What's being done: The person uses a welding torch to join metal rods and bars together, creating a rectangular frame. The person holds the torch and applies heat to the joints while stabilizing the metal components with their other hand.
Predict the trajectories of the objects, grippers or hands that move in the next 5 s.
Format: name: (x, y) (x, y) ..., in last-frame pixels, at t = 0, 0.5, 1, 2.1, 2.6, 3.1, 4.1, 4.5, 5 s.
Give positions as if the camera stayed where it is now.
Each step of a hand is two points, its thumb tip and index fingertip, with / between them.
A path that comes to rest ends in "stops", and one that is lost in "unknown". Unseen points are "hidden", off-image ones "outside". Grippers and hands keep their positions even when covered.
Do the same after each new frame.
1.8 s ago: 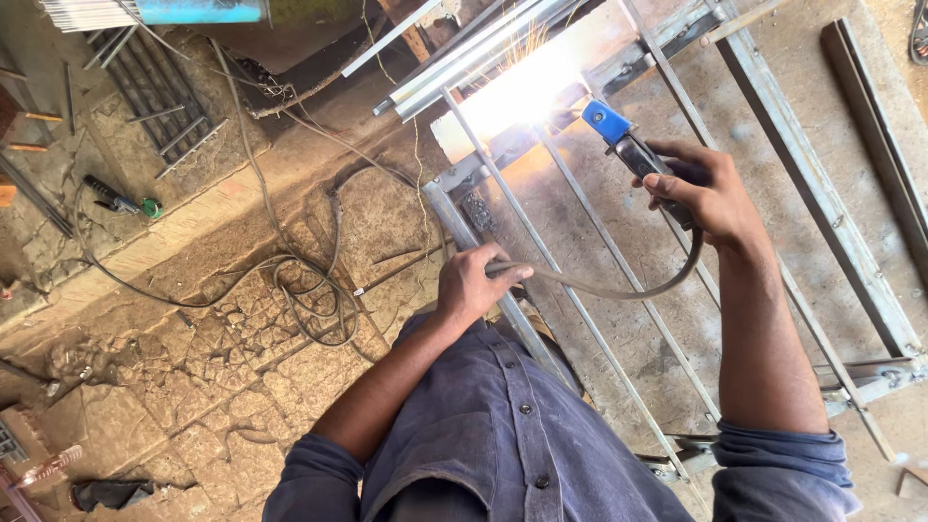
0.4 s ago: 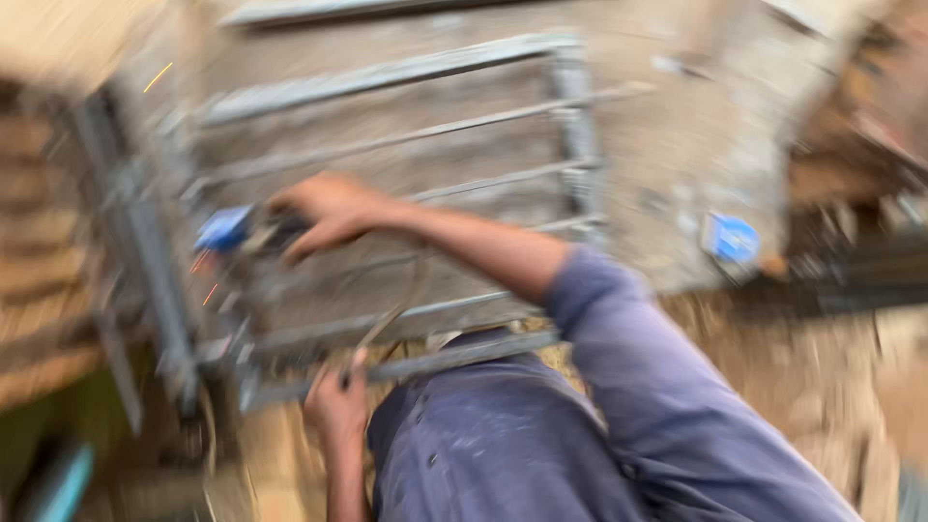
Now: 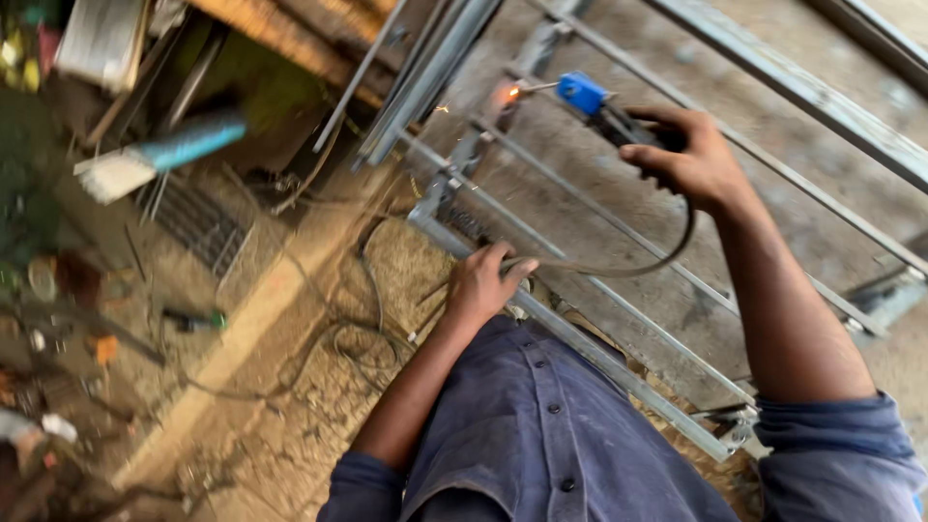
blue and black welding torch (electrode holder): (612, 122) (568, 127) (564, 125) (555, 104) (557, 108) (559, 107) (569, 111) (610, 58) (604, 63)
thick dark welding cable: (632, 271) (624, 270) (621, 269) (620, 252) (618, 248) (619, 245) (625, 243) (636, 223) (644, 207)
left hand: (535, 263)/(509, 255) (532, 264)/(505, 263) (530, 263)/(503, 264) (520, 245)/(486, 250) (515, 239)/(483, 247) (516, 235)/(487, 239) (520, 236)/(492, 235) (531, 234)/(506, 197) (536, 229)/(513, 204)
right hand: (626, 156)/(627, 113) (588, 160)/(585, 120) (581, 157)/(577, 119) (581, 135)/(579, 100) (576, 135)/(571, 103) (578, 135)/(573, 103) (587, 134)/(580, 106) (630, 84)/(621, 50) (626, 87)/(617, 56)

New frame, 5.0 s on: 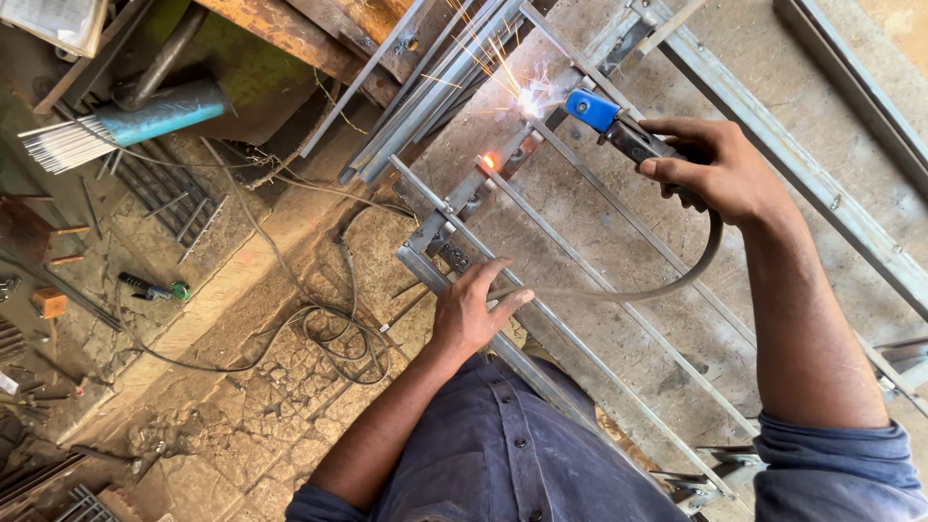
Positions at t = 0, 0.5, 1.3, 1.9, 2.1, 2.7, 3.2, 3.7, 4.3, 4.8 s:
blue and black welding torch (electrode holder): (626, 136) (629, 137) (629, 134) (630, 130) (631, 130) (630, 134) (690, 70) (689, 45) (683, 45) (678, 39)
thick dark welding cable: (645, 294) (647, 291) (654, 300) (657, 301) (665, 303) (678, 314) (694, 274) (764, 250) (773, 254) (767, 246)
left hand: (530, 295)/(509, 259) (533, 294)/(503, 255) (542, 308)/(514, 270) (542, 313)/(523, 296) (546, 314)/(526, 306) (563, 345)/(539, 332) (574, 346)/(557, 337) (615, 299)/(601, 308) (620, 301)/(609, 310) (613, 300)/(600, 304)
right hand: (646, 170)/(640, 129) (646, 171)/(643, 125) (643, 166)/(641, 122) (643, 162)/(639, 123) (644, 163)/(640, 126) (649, 168)/(642, 122) (709, 119)/(702, 68) (709, 76)/(728, 36) (704, 60)/(709, 42) (694, 47)/(706, 43)

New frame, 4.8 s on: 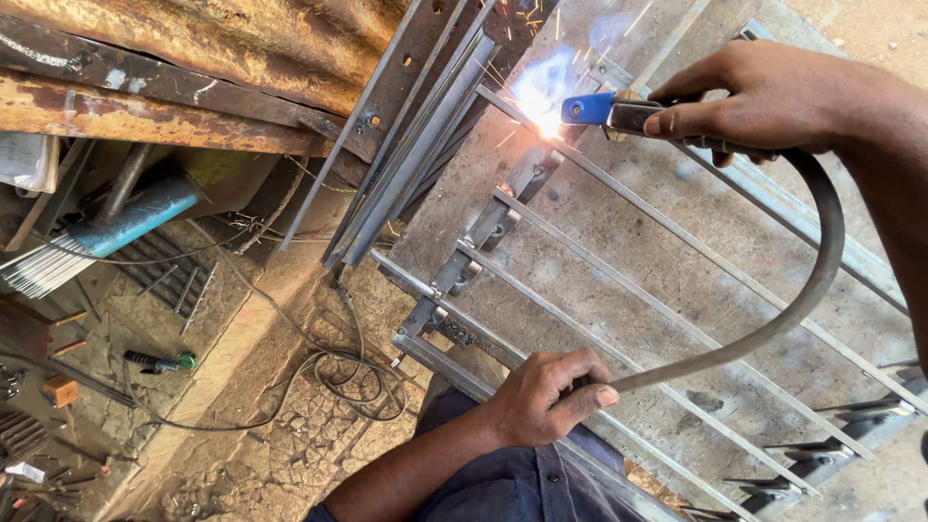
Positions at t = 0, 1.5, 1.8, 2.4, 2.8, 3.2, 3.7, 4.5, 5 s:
blue and black welding torch (electrode holder): (638, 117) (623, 139) (620, 155) (643, 144) (631, 125) (622, 125) (623, 124) (619, 116) (618, 112)
thick dark welding cable: (761, 336) (609, 334) (599, 343) (557, 347) (546, 326) (548, 312) (546, 315) (545, 309) (548, 305)
left hand: (614, 400)/(601, 394) (483, 440)/(481, 429) (465, 437)/(465, 421) (424, 375)/(426, 354) (422, 347)/(428, 331) (421, 337)/(427, 323) stops
right hand: (656, 131)/(667, 114) (611, 126)/(644, 132) (606, 139)/(630, 142) (628, 181)/(679, 146) (614, 159)/(669, 136) (606, 157)/(661, 132) (601, 157)/(654, 133) (598, 146)/(653, 122) (599, 141)/(653, 117)

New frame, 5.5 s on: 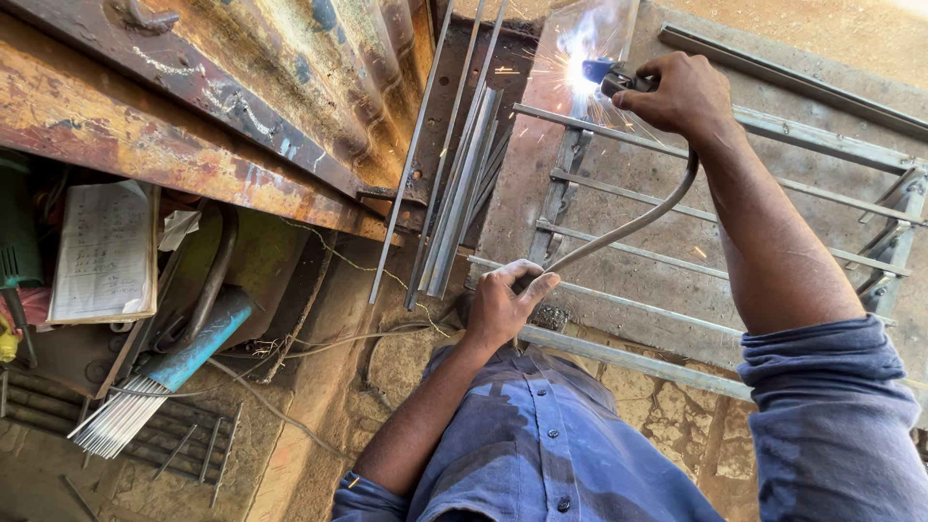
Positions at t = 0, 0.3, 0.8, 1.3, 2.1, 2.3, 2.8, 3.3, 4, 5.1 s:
blue and black welding torch (electrode holder): (618, 81) (652, 48) (729, 179) (718, 332) (749, 410) (757, 429) (727, 412) (729, 438) (724, 486) outside
thick dark welding cable: (638, 223) (637, 229) (596, 342) (605, 374) (618, 465) (617, 458) (596, 451) (591, 456) (597, 494) outside
long thin welding electrode: hidden hidden hidden hidden hidden hidden hidden (17, 496) (507, 482) (604, 456)
left hand: (557, 280)/(547, 281) (550, 288)/(540, 287) (508, 381)/(498, 363) (391, 369)/(384, 361) (121, 428)/(130, 419) (93, 431)/(121, 398) (106, 437)/(121, 430) (35, 467)/(42, 464) (507, 455)/(514, 441) outside
right hand: (615, 104)/(643, 82) (660, 69)/(672, 46) (798, 200)/(717, 168) (750, 312)/(731, 311) (759, 400)/(734, 399) (792, 426)/(750, 412) (772, 427)/(717, 399) (741, 448)/(724, 409) (760, 495)/(701, 488) outside

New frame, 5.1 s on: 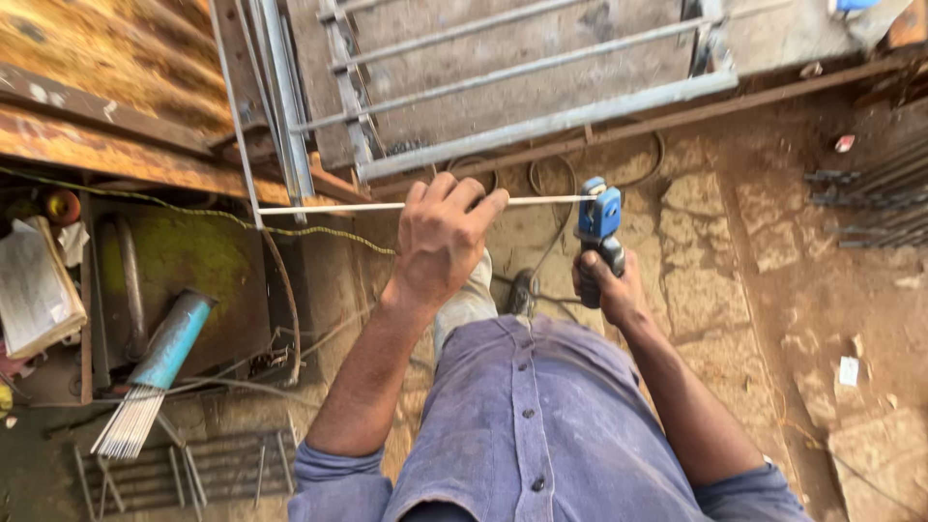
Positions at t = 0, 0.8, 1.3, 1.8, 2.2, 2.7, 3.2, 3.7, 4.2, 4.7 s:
blue and black welding torch (electrode holder): (599, 244) (628, 130) (625, 61) (618, 12) (574, 25) (552, 27) (553, 22) (554, 26) (552, 14) (548, 14)
thick dark welding cable: (551, 297) (602, 221) (563, 150) (572, 158) (571, 161) (555, 131) (543, 131) (553, 115) (556, 121) (555, 122)
long thin welding electrode: (428, 204) (458, 122) (486, 81) (482, 31) (463, 73) (450, 67) (447, 66) (447, 74) (449, 58) (447, 59)
left hand: (482, 214)/(501, 195) (502, 105)/(526, 69) (496, 37)/(513, 6) (291, 102)/(282, 91) (316, 233)/(296, 223) (349, 228)/(329, 219) (364, 220)/(344, 212) (364, 184)/(343, 178) (429, 194)/(428, 204) (469, 162)/(479, 168)
right hand: (586, 258)/(580, 266) (614, 157)/(618, 151) (604, 91)/(607, 82) (619, 43)/(604, 22) (571, 38)/(567, 36) (549, 46)/(534, 33) (555, 63)/(538, 27) (558, 84)/(544, 35) (554, 52)/(540, 24) (547, 50)/(534, 25)

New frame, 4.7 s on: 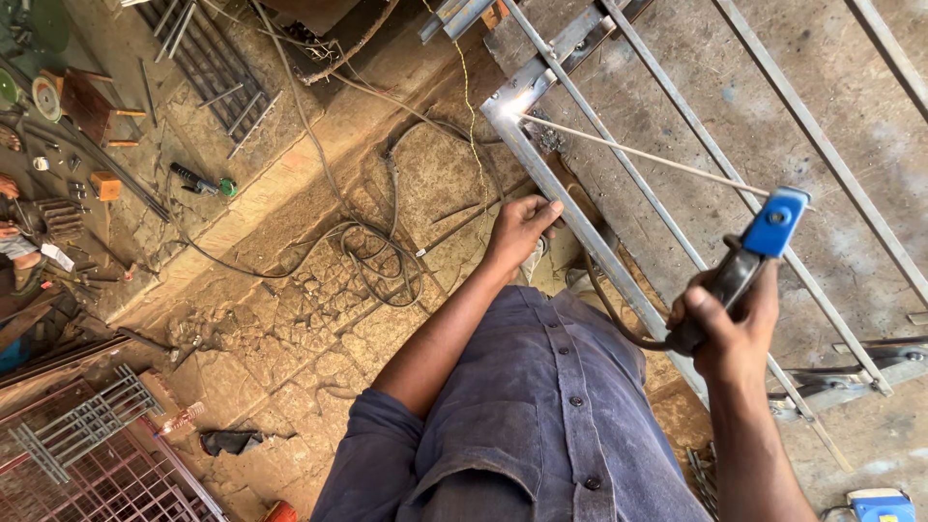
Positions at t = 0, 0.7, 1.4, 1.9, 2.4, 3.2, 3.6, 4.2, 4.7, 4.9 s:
blue and black welding torch (electrode holder): (741, 268) (724, 283) (739, 270) (741, 270) (741, 269) (747, 257) (741, 262) (735, 265) (730, 269) (729, 271)
thick dark welding cable: (612, 316) (618, 304) (621, 306) (621, 310) (624, 314) (605, 311) (596, 314) (591, 317) stops
long thin welding electrode: (652, 157) (634, 172) (653, 162) (652, 161) (654, 160) (657, 151) (650, 153) (650, 157) (635, 155) (642, 159)
right hand: (688, 290)/(732, 244) (654, 324)/(717, 270) (675, 300)/(730, 247) (672, 301)/(730, 245) (677, 301)/(731, 246) (717, 277)/(732, 228) (717, 279)/(725, 232) (709, 281)/(723, 235) (702, 285)/(717, 240) (701, 285)/(716, 241)

